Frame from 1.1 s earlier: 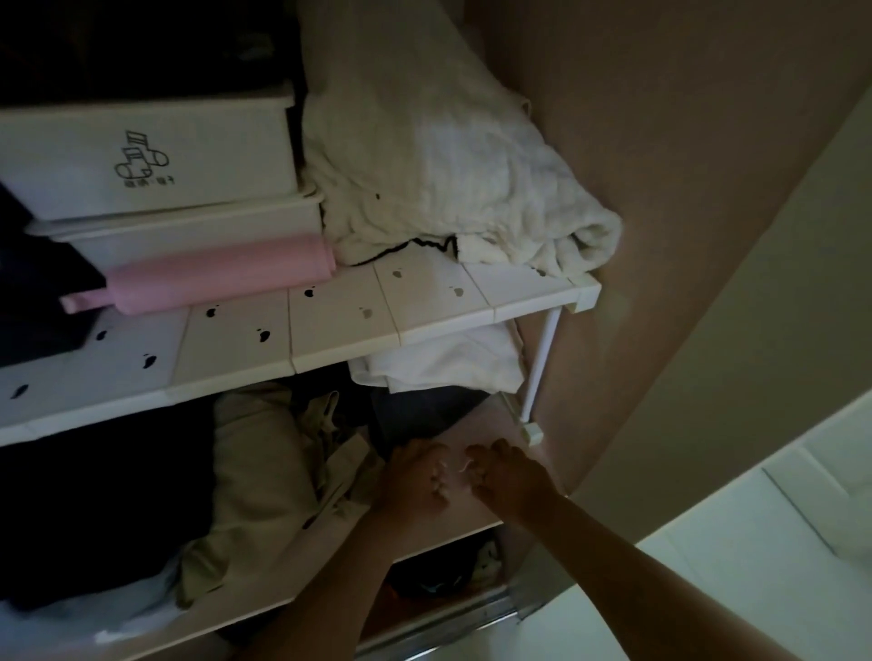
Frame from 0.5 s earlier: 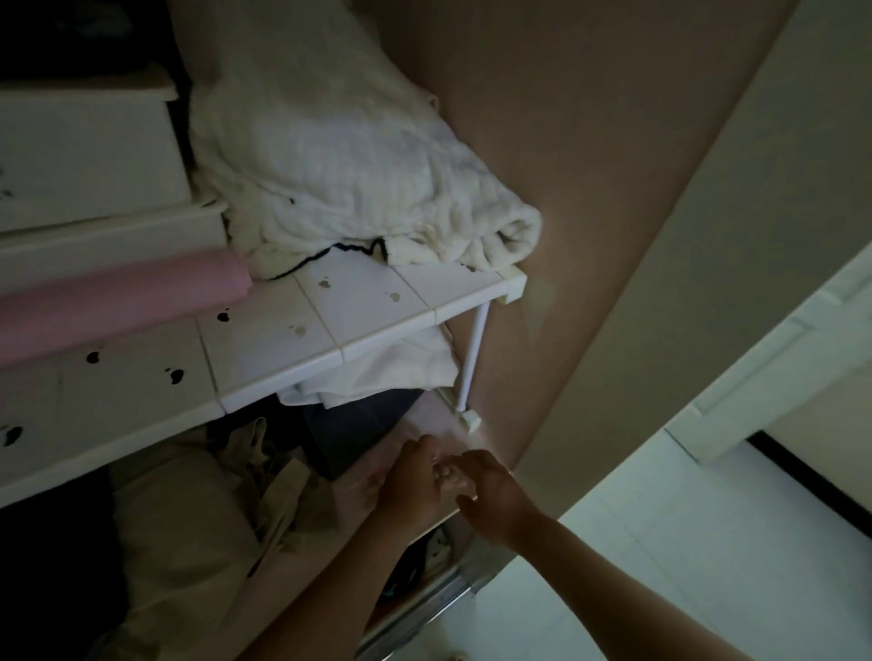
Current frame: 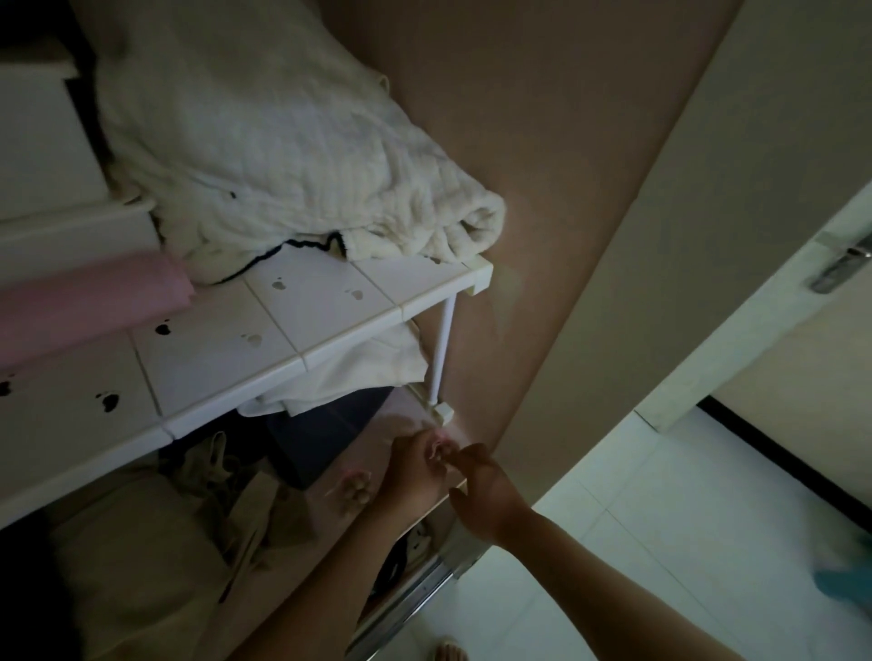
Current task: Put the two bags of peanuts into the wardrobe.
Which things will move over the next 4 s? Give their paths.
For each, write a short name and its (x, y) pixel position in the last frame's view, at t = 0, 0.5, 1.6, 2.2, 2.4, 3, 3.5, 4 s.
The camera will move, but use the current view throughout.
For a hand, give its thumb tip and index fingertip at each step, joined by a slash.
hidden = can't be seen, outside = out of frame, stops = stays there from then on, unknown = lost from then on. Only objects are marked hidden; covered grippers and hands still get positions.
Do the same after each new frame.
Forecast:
small pink mesh bag of peanuts: (439, 451) (461, 443) (465, 449) stops
small pink mesh bag of peanuts: (353, 489) (353, 489) (379, 478) (578, 288) outside outside outside outside
left hand: (442, 459)/(448, 458) (460, 463)/(470, 444) (389, 493)/(384, 476) (592, 294)/(582, 252) outside unknown
right hand: (459, 492)/(445, 451) (461, 474)/(450, 442) (389, 501)/(389, 460) (576, 344)/(583, 245) outside outside outside outside

